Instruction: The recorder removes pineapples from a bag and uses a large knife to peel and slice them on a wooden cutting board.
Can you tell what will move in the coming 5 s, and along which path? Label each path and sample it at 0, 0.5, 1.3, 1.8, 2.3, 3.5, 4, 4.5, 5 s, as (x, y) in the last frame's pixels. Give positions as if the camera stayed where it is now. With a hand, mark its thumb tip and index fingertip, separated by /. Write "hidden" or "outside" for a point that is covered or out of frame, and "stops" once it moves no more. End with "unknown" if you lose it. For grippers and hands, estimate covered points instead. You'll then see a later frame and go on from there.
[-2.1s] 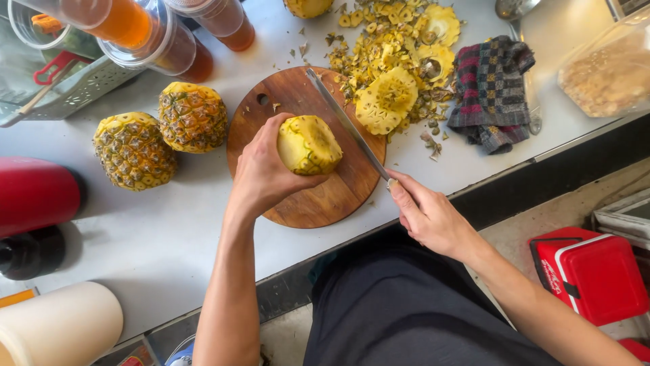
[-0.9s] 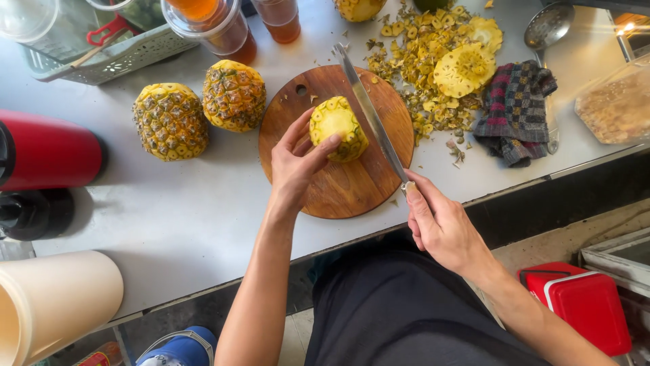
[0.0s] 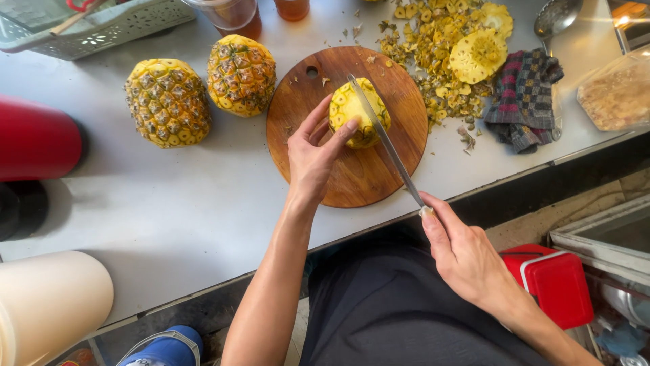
large knife with wooden handle: (400, 171) (374, 143) (418, 156) (398, 171) (407, 192) (419, 191) (411, 193) (429, 191) (419, 190)
peeled pineapple piece: (359, 113) (359, 110) (322, 138) (333, 150) (327, 119) (339, 111) (340, 108) (340, 115) (338, 118)
left hand: (355, 127)/(334, 98) (356, 125)/(330, 98) (306, 151)/(290, 119) (337, 156)/(302, 125) (332, 123)/(302, 90) (335, 116)/(341, 70) (335, 113)/(340, 69) (336, 121)/(315, 83) (338, 125)/(313, 92)
right hand: (429, 221)/(421, 199) (387, 164)/(383, 160) (446, 177)/(419, 172) (426, 195)/(408, 191) (439, 222)/(424, 210) (449, 214)/(435, 207) (438, 207)/(427, 224) (465, 222)/(445, 214) (452, 219)/(440, 208)

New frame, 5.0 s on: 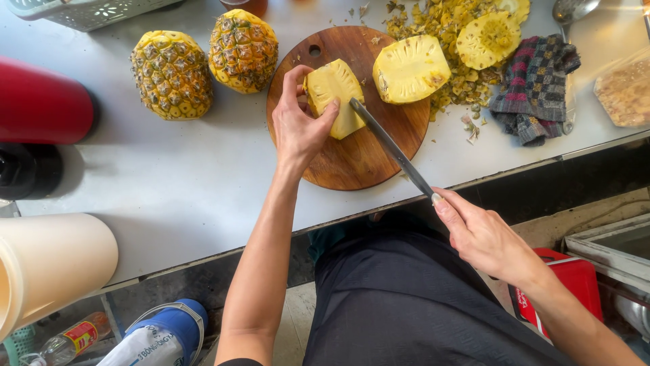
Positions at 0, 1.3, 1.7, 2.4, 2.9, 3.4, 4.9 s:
large knife with wooden handle: (412, 175) (401, 176) (395, 173) (405, 180) (402, 172) (387, 174) (453, 89)
peeled pineapple piece: (334, 99) (315, 100) (315, 97) (313, 101) (306, 103) (308, 105) (166, 172)
left hand: (333, 105)/(310, 70) (317, 104)/(288, 78) (315, 101)/(285, 77) (307, 104)/(277, 82) (306, 109)/(273, 89) (310, 110)/(273, 94) (156, 173)/(115, 162)
right hand: (441, 204)/(433, 195) (431, 209)/(416, 193) (421, 205)/(409, 187) (430, 195)/(409, 196) (431, 202)/(415, 188) (409, 198)/(397, 186) (457, 120)/(456, 111)

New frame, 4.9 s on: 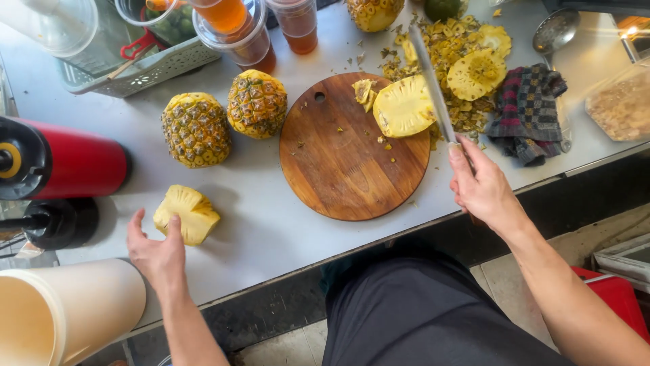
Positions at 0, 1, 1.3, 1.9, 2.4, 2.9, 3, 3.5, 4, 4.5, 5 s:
large knife with wooden handle: (444, 122) (454, 149) (424, 190) (417, 195) (414, 178) (427, 176) (428, 177) (393, 171) (391, 178) (397, 161) (408, 169)
peeled pineapple piece with dark specks: (405, 106) (380, 109) (346, 140) (312, 129) (328, 143) (345, 133) (345, 133) (354, 137) (354, 136) (321, 144) (342, 148)
left hand: (178, 216)/(142, 208) (390, 140)/(359, 85) (348, 171)/(322, 110) (278, 128)/(316, 117) (300, 137)/(325, 135) (350, 168)/(313, 111) (345, 168)/(314, 106) (353, 176)/(324, 119) (346, 172)/(327, 122) (336, 186)/(310, 129) (331, 181)/(341, 119)
right hand: (451, 150)/(450, 140) (472, 178)/(458, 170) (453, 217)/(439, 205) (444, 216)/(432, 210) (435, 202)/(425, 194) (449, 203)/(439, 194) (452, 203)/(441, 194) (418, 201)/(409, 190) (409, 205)/(405, 197) (416, 185)/(409, 181) (430, 194)/(421, 188)

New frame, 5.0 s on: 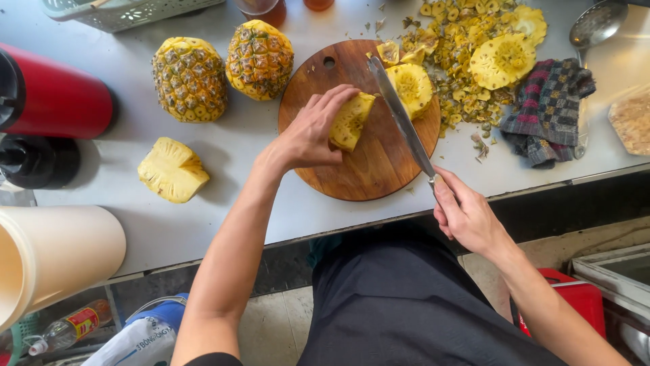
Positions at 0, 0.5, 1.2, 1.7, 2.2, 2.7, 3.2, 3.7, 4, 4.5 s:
large knife with wooden handle: (417, 153) (416, 187) (405, 184) (446, 195) (434, 179) (426, 183) (419, 184) (434, 199) (402, 210) (472, 190)
peeled pineapple piece with dark specks: (350, 120) (360, 113) (359, 109) (357, 110) (359, 113) (359, 115) (359, 116) (363, 112) (366, 108) (175, 156)
small pineapple wedge: hidden hidden hidden hidden hidden hidden hidden (345, 153) (346, 153) (408, 99)
left hand: (334, 154)/(354, 88) (352, 149)/(351, 86) (355, 144)/(348, 84) (347, 150)/(350, 74) (327, 135)/(361, 89) (326, 134)/(362, 90) (326, 135)/(362, 91) (332, 141)/(357, 85) (355, 126)/(357, 91) (181, 175)/(152, 158)
right hand: (437, 182)/(427, 174) (440, 222)/(429, 206) (424, 215)/(416, 199) (475, 227)/(461, 218) (463, 209)/(452, 199) (452, 214)/(446, 201) (445, 214)/(436, 198) (473, 232)/(459, 215) (439, 238)/(426, 226) (488, 220)/(478, 212)

